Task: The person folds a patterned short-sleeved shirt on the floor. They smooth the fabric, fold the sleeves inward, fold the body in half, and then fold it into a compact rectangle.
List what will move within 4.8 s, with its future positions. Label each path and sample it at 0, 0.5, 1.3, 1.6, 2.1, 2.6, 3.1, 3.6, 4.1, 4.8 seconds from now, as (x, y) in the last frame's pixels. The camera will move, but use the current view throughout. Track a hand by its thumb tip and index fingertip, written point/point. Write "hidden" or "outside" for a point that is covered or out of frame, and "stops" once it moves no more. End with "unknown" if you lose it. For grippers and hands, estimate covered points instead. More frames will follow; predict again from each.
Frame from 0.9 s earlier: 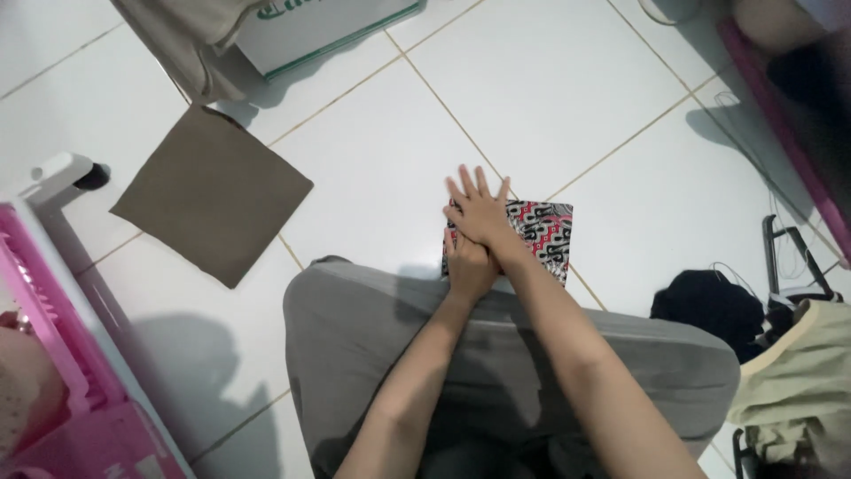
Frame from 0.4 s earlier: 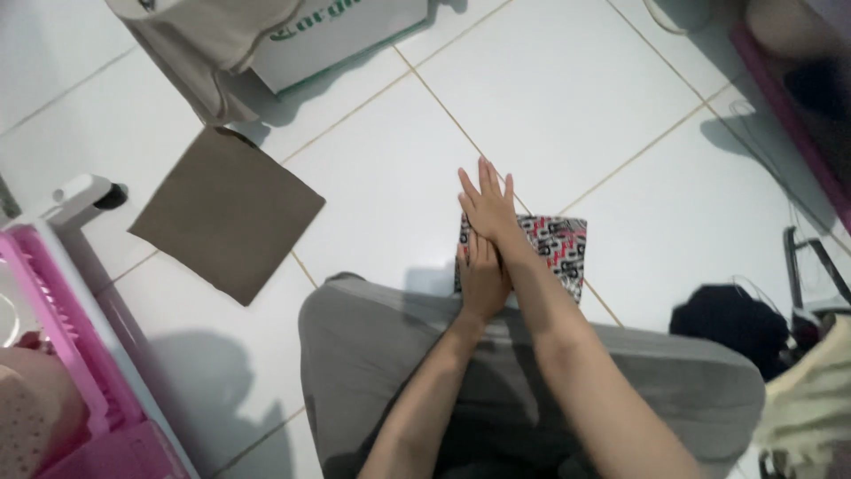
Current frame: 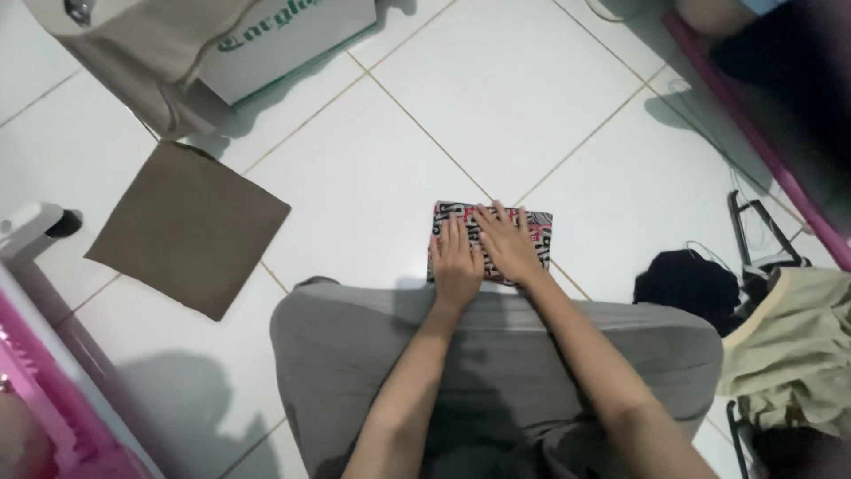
right hand: (478, 235)/(474, 211) (512, 208)/(511, 187) (526, 232)/(545, 213) (495, 249)/(498, 225) (509, 244)/(523, 220) (531, 230)/(542, 208) (494, 244)/(507, 248) (461, 232)/(464, 200) (486, 243)/(525, 227) (495, 223)/(512, 195)

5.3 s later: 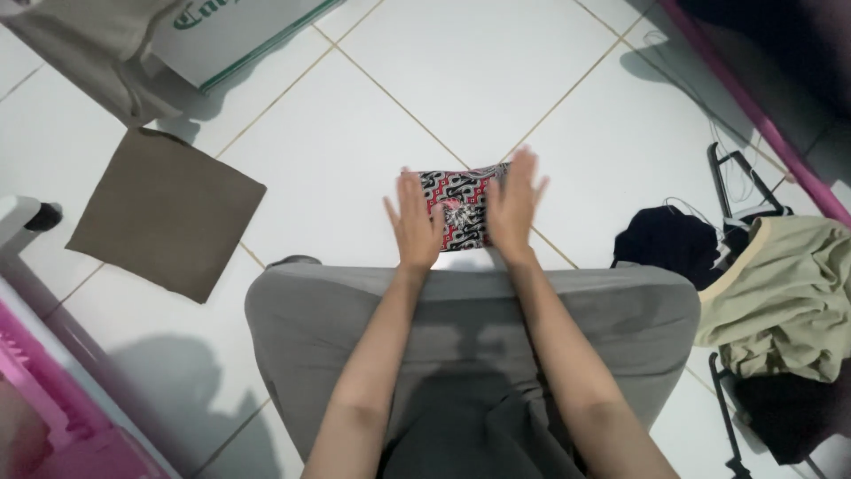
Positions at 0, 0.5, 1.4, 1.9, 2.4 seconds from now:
folded red, black and white patterned shirt: (460, 209) (460, 216) (438, 192) (341, 142) (270, 113)
left hand: (434, 201)/(404, 174) (451, 213)/(439, 185) (431, 213)/(414, 179) (343, 162)/(316, 134) (278, 132)/(244, 116)
right hand: (489, 181)/(516, 149) (455, 203)/(465, 170) (441, 209)/(459, 175) (352, 158)/(359, 122) (287, 125)/(283, 90)

